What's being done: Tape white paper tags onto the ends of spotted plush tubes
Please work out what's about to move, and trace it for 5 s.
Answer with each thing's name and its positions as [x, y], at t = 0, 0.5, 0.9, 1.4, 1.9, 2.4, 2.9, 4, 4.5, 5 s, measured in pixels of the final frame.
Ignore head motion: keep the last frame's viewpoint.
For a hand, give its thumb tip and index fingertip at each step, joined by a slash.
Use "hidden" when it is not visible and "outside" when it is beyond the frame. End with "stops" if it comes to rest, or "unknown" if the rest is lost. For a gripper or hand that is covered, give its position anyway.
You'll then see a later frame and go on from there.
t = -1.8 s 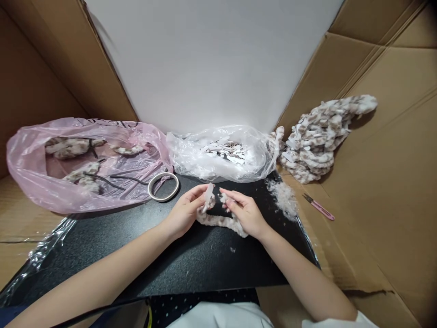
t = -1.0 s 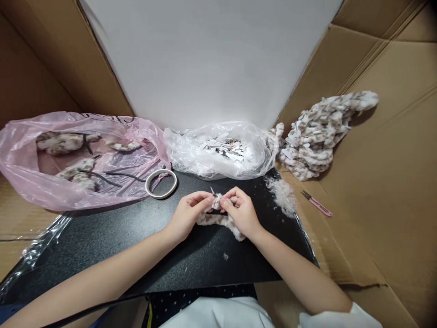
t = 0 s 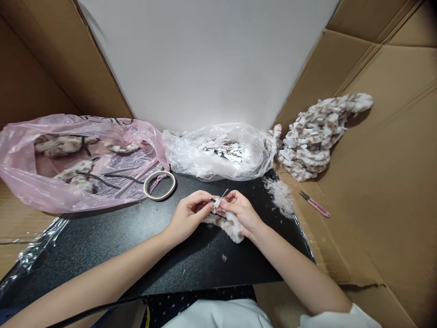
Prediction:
spotted plush tube with white tag: [223, 220] [223, 219] [217, 214] [209, 211] [210, 209] [211, 222] [210, 212] [215, 207] [215, 220] [215, 223]
left hand: [214, 205]/[218, 205] [217, 209]/[220, 206] [210, 199]/[211, 198] [209, 192]/[207, 194] [210, 193]/[217, 196] [205, 211]/[218, 205] [205, 193]/[209, 191] [198, 192]/[197, 204] [210, 204]/[211, 211] [198, 192]/[199, 188]
right hand: [220, 201]/[229, 199] [218, 205]/[230, 201] [218, 208]/[223, 199] [212, 208]/[214, 199] [219, 198]/[218, 198] [223, 194]/[222, 195] [220, 203]/[215, 201] [234, 188]/[233, 195] [220, 199]/[217, 200] [216, 201]/[212, 201]

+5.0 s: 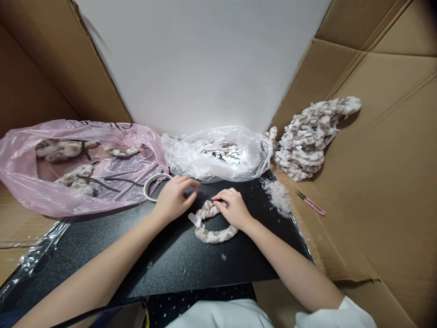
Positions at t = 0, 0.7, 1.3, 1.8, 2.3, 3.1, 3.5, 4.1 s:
roll of white tape: [158, 188] [192, 185] [206, 193] [205, 194] [201, 192] [196, 186] [179, 178] [194, 185]
strip of white tape: hidden hidden hidden hidden hidden [215, 218] [218, 196] [213, 196]
left hand: [197, 193]/[198, 189] [197, 196]/[192, 197] [209, 212]/[215, 210] [209, 211]/[214, 209] [206, 208]/[204, 207] [190, 196]/[185, 200] [187, 188]/[176, 197] [199, 196]/[198, 200]
right hand: [215, 202]/[211, 202] [215, 202]/[217, 194] [215, 203]/[220, 201] [217, 203]/[222, 202] [212, 220]/[225, 216] [243, 238]/[245, 219] [247, 186]/[253, 185] [206, 198]/[209, 203]

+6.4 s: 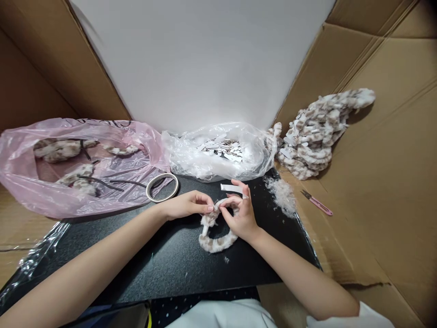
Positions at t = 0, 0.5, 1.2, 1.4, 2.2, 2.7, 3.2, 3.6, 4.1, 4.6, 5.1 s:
spotted plush tube with white tag: [218, 229] [219, 225] [218, 224] [218, 223] [219, 222] [217, 215] [216, 218] [218, 218] stops
strip of white tape: [233, 189] [240, 188] [232, 214] [225, 213] [226, 214] [217, 207] [218, 212] [221, 211] [226, 200] [219, 205] [218, 202]
left hand: [217, 211]/[212, 216] [218, 204]/[212, 212] [219, 203]/[214, 202] [219, 203]/[217, 203] [222, 209]/[216, 206] [215, 198]/[210, 199] [218, 202]/[212, 206] [217, 201]/[214, 205] [220, 212]/[217, 210] [219, 208]/[214, 207] [219, 206]/[213, 204]
right hand: [222, 206]/[244, 187] [225, 208]/[249, 179] [226, 212]/[224, 185] [220, 210]/[222, 207] [219, 204]/[223, 214] [216, 211]/[222, 216] [221, 217]/[223, 221] [224, 217]/[228, 220] [235, 206]/[238, 215] [223, 212]/[229, 221] [222, 211]/[228, 220]

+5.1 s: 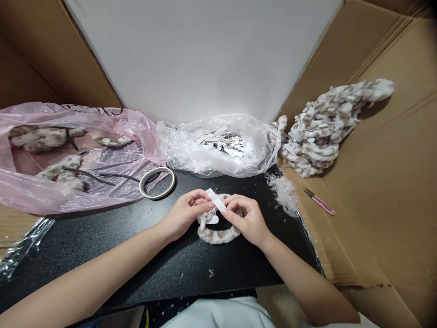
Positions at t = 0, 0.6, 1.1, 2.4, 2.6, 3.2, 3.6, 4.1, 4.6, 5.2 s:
strip of white tape: [216, 200] [214, 208] [225, 216] [223, 213] [219, 212] [214, 202] [215, 201] [215, 202] [216, 200] [218, 199]
left hand: [217, 205]/[211, 202] [214, 197]/[208, 202] [219, 211]/[206, 209] [218, 216]/[210, 218] [216, 216]/[212, 220] [217, 216]/[209, 211] [220, 220]/[218, 220] [220, 212]/[216, 204] [221, 217]/[221, 214] [217, 212]/[222, 212]
right hand: [221, 210]/[227, 220] [216, 215]/[219, 221] [230, 202]/[233, 196] [229, 194]/[218, 215] [232, 191]/[217, 216] [227, 208]/[216, 206] [225, 209]/[217, 205] [222, 213]/[217, 207] [222, 211]/[217, 207] [224, 209]/[219, 204]

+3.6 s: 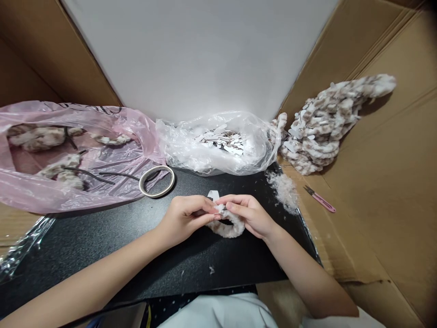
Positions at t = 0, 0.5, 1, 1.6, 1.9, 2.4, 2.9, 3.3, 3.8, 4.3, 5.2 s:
spotted plush tube with white tag: [225, 220] [224, 222] [225, 223] [225, 221] [226, 220] [221, 221] [221, 225] [223, 229] [219, 231] [218, 232] [214, 233]
strip of white tape: [214, 199] [215, 200] [216, 198] [218, 197] [218, 195] [218, 194] [219, 199] [224, 196] [223, 196] [222, 198] [216, 210]
left hand: [220, 217]/[218, 218] [220, 210]/[216, 202] [221, 215]/[221, 212] [217, 209]/[222, 210] [215, 207]/[220, 208] [216, 205]/[218, 206] [219, 209]/[219, 212] [221, 212]/[222, 216] [220, 212]/[219, 215] [220, 211]/[214, 216] [217, 207]/[213, 207]
right hand: [225, 206]/[217, 203] [222, 211]/[216, 205] [222, 209]/[217, 205] [224, 206]/[219, 202] [224, 207]/[219, 201] [218, 213]/[215, 202] [224, 199]/[225, 203] [223, 199]/[223, 203] [223, 201]/[222, 206] [222, 204]/[222, 210] [219, 214]/[215, 219]

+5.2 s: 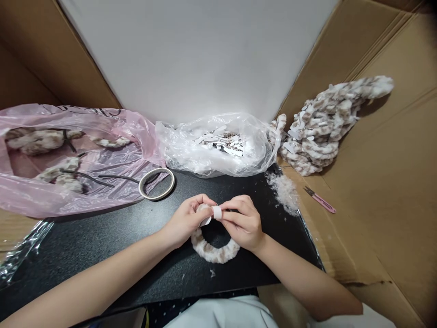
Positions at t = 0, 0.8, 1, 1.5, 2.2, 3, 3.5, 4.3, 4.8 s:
spotted plush tube with white tag: [215, 236] [218, 226] [224, 223] [227, 221] [227, 219] [229, 220] [231, 220] [223, 220] [213, 229]
strip of white tape: [217, 212] [216, 217] [221, 211] [223, 209] [222, 204] [223, 205] [225, 206] [222, 218] [219, 222]
left hand: [218, 209]/[213, 210] [213, 212]/[214, 210] [211, 212]/[218, 211] [216, 215]/[222, 217] [215, 212]/[219, 211] [217, 216]/[223, 219] [220, 217]/[223, 221] [218, 214]/[224, 212] [219, 219]/[220, 216]
right hand: [220, 216]/[216, 221] [224, 222]/[229, 215] [229, 203]/[225, 206] [229, 201]/[220, 209] [222, 212]/[216, 204] [221, 208]/[228, 205] [221, 212]/[233, 197] [226, 217]/[228, 219] [225, 218]/[224, 225]

